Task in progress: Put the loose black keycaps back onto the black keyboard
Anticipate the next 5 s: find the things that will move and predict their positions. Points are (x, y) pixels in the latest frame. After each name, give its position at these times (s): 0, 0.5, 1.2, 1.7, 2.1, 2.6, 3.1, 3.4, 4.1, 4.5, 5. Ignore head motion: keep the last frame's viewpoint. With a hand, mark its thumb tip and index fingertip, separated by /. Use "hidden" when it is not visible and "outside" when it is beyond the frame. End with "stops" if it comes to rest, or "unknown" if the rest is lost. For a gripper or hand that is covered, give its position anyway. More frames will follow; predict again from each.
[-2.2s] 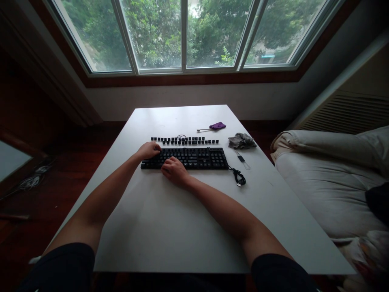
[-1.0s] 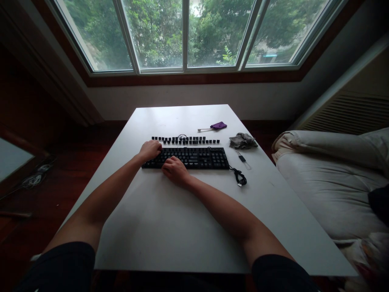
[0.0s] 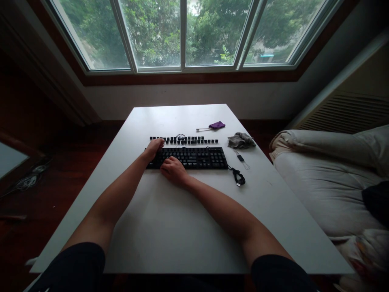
black keycap: hidden hidden (163, 141) (161, 146) (160, 148) (160, 149) (160, 150) (160, 150) (159, 150) (159, 149) hidden
left hand: (164, 141)/(160, 145) (165, 141)/(162, 146) (162, 143)/(163, 141) (161, 145)/(162, 146) (161, 150)/(162, 149) stops

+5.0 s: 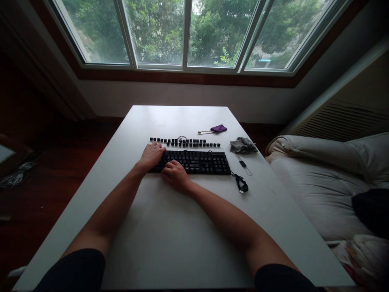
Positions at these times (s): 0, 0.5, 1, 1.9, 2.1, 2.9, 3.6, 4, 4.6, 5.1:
black keycap: (168, 144) (168, 144) (168, 144) (168, 144) (168, 144) (168, 143) (168, 152) stops
left hand: (162, 154)/(164, 154) (163, 140)/(161, 146) (165, 144)/(162, 147) (150, 157)/(152, 152) (150, 157)/(152, 152) (149, 157)/(152, 153) (145, 155)/(150, 153) (143, 154)/(148, 153) (140, 153)/(144, 153) (141, 154)/(145, 153)
right hand: (162, 174)/(162, 176) (162, 174)/(162, 176) (162, 174)/(162, 176) (166, 149)/(165, 147) (166, 145)/(165, 142) (165, 146)/(165, 143) (163, 155)/(163, 154) stops

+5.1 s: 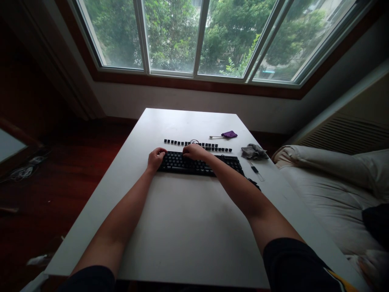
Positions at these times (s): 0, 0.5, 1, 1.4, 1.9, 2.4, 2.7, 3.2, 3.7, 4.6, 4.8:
right hand: (185, 156)/(184, 155) (184, 157)/(183, 156) (179, 146)/(184, 152) (186, 142)/(187, 144) (186, 147)/(186, 145) (188, 152)/(186, 150) (187, 155)/(186, 153) (187, 156)/(186, 156) (186, 153)/(187, 154) (192, 145)/(193, 146) (192, 149)/(191, 145)

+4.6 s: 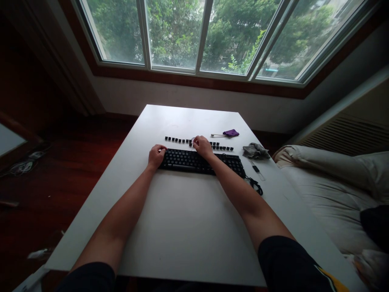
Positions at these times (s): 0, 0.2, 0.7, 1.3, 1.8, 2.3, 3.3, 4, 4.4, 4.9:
right hand: (194, 143)/(194, 143) (194, 147)/(192, 143) (192, 147)/(192, 145) (191, 155)/(190, 154) (192, 155)/(191, 156) (192, 155)/(191, 155) (188, 145)/(194, 151) (198, 146)/(196, 144) (196, 149)/(193, 148) (193, 147)/(190, 146)

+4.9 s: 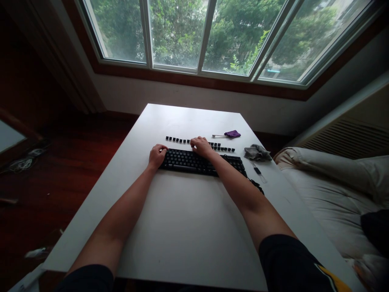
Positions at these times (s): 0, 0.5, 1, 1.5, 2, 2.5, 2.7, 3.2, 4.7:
black keycap: (193, 145) (192, 144) (192, 145) (192, 146) (194, 149) (195, 149) (197, 152) (199, 150) (198, 153)
right hand: (194, 148)/(192, 147) (191, 148)/(190, 146) (192, 149)/(192, 147) (193, 149)/(190, 147) (195, 153)/(192, 151) (196, 154)/(194, 151) (196, 153)/(198, 151) (200, 154)/(197, 150) (197, 156)/(197, 155)

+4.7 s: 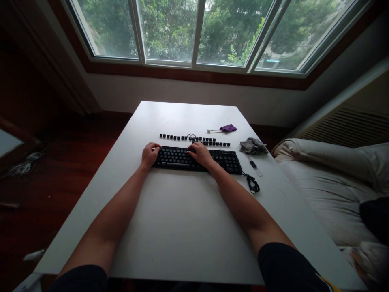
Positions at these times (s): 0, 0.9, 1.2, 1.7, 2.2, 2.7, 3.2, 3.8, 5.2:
black keycap: (194, 141) (194, 141) (194, 141) (194, 141) (194, 141) (194, 141) (194, 141) (193, 142) (191, 151)
right hand: (188, 152)/(188, 151) (189, 151)/(189, 150) (188, 151)/(188, 152) (189, 152)/(188, 152) (188, 152)/(189, 151) (188, 138)/(191, 146) (199, 141)/(200, 142) (194, 144)/(193, 141) (192, 154)/(193, 154)

